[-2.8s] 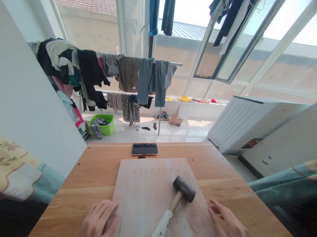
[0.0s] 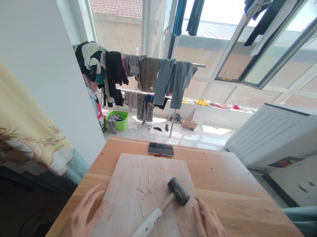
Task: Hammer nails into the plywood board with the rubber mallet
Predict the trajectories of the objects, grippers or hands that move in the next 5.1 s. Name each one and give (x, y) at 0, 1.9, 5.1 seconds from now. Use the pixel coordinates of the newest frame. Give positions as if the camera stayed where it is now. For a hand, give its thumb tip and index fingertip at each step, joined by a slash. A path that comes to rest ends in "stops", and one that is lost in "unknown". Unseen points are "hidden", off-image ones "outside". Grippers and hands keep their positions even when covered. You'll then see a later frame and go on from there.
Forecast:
rubber mallet: (170, 200) (192, 204) hidden
left hand: (101, 205)/(102, 193) (144, 209)/(150, 207) (160, 200)/(162, 203)
right hand: (190, 210)/(188, 198) (194, 222)/(193, 216) unknown

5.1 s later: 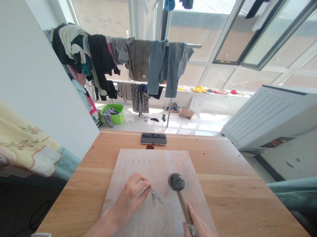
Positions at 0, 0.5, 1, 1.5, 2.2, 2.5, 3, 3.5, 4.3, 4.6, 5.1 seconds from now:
rubber mallet: hidden hidden (197, 187) (190, 173) (193, 185) (194, 185) (194, 184) (194, 185) (180, 173) (180, 174) (186, 186)
silver nail: (151, 189) (180, 160) (179, 160) (178, 160) stops
silver nail: hidden hidden hidden hidden hidden (165, 175) (170, 159) (170, 160) stops
left hand: (149, 188)/(152, 190) (179, 161)/(182, 163) (177, 162)/(181, 159) (176, 162)/(182, 156) (154, 192)/(153, 193) (160, 179)/(165, 181) (170, 161)/(172, 162) (170, 162)/(172, 162) (168, 162)/(173, 156) (168, 162)/(174, 157) (158, 198)/(157, 195)

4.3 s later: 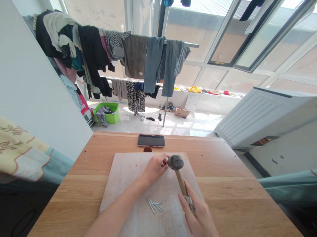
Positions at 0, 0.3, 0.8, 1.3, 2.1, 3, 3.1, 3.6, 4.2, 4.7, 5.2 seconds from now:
rubber mallet: (180, 178) (180, 179) (186, 190) (185, 190) (181, 183) (176, 179) (179, 181) (181, 185) (177, 183) (164, 176) (176, 179)
silver nail: hidden hidden hidden hidden hidden hidden hidden (160, 192) (154, 162) stops
left hand: (167, 165)/(173, 160) (167, 166)/(173, 161) (159, 207)/(157, 203) (162, 169)/(168, 163) (161, 164)/(163, 166) (159, 175)/(163, 171) (159, 196)/(161, 192) (161, 197)/(166, 196) (153, 164)/(156, 165) (153, 165)/(158, 158) (160, 213)/(159, 209)
right hand: (181, 195)/(180, 181) (180, 194)/(180, 181) (188, 211)/(186, 194) (188, 212)/(186, 193) (183, 201)/(181, 186) (178, 195)/(177, 182) (179, 199)/(178, 184) (182, 204)/(181, 190) (179, 200)/(177, 188) (166, 191)/(166, 178) (176, 197)/(177, 183)

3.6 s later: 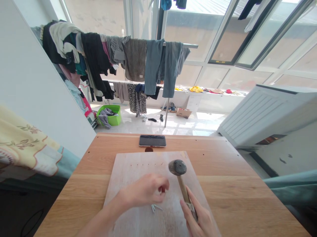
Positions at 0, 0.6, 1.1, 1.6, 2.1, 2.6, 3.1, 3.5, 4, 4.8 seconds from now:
rubber mallet: (181, 183) (178, 182) (165, 174) (177, 178) (177, 181) (168, 179) (158, 174) (158, 175) (171, 178) (171, 179)
silver nail: (161, 190) (155, 161) stops
silver nail: hidden hidden hidden (162, 196) (148, 163) (146, 163) (146, 163) (147, 163) stops
left hand: (161, 195)/(167, 194) (154, 163)/(157, 164) (154, 164)/(159, 157) (161, 210)/(160, 206) (150, 166)/(153, 164) (148, 163)/(150, 165) (145, 165)/(151, 158) (146, 165)/(151, 158) unknown
right hand: (183, 202)/(182, 188) (180, 198)/(179, 186) (166, 189)/(167, 176) (176, 195)/(178, 182) (178, 198)/(177, 184) (169, 195)/(169, 182) (159, 188)/(160, 176) (160, 190)/(160, 177) (171, 195)/(172, 181) (172, 195)/(172, 182)

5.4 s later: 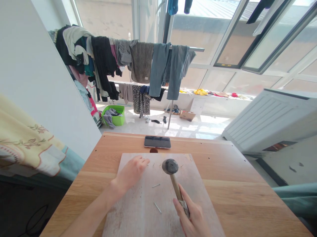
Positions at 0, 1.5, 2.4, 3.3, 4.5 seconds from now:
rubber mallet: (174, 182) (161, 175) (175, 176) (165, 176) (172, 175)
silver nail: (156, 186) (156, 186) (161, 186) (141, 163) (150, 166)
left hand: (142, 165)/(147, 169) (149, 166)/(151, 162) (158, 189)/(162, 187) (141, 165)/(144, 164) (160, 217)/(160, 215)
right hand: (176, 198)/(176, 185) (160, 190)/(160, 178) (174, 193)/(175, 180) (164, 192)/(165, 179) (170, 191)/(172, 180)

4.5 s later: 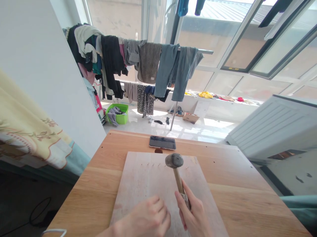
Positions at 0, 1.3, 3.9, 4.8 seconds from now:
rubber mallet: (177, 176) (155, 175) (200, 203) (200, 203)
silver nail: hidden (141, 162) (158, 165) hidden
left hand: (166, 217)/(165, 215) (141, 164)/(142, 160) (142, 194)/(144, 188) (165, 164)/(167, 164)
right hand: (177, 192)/(176, 181) (155, 190)/(154, 177) (243, 214)/(239, 202) (191, 167)/(191, 175)

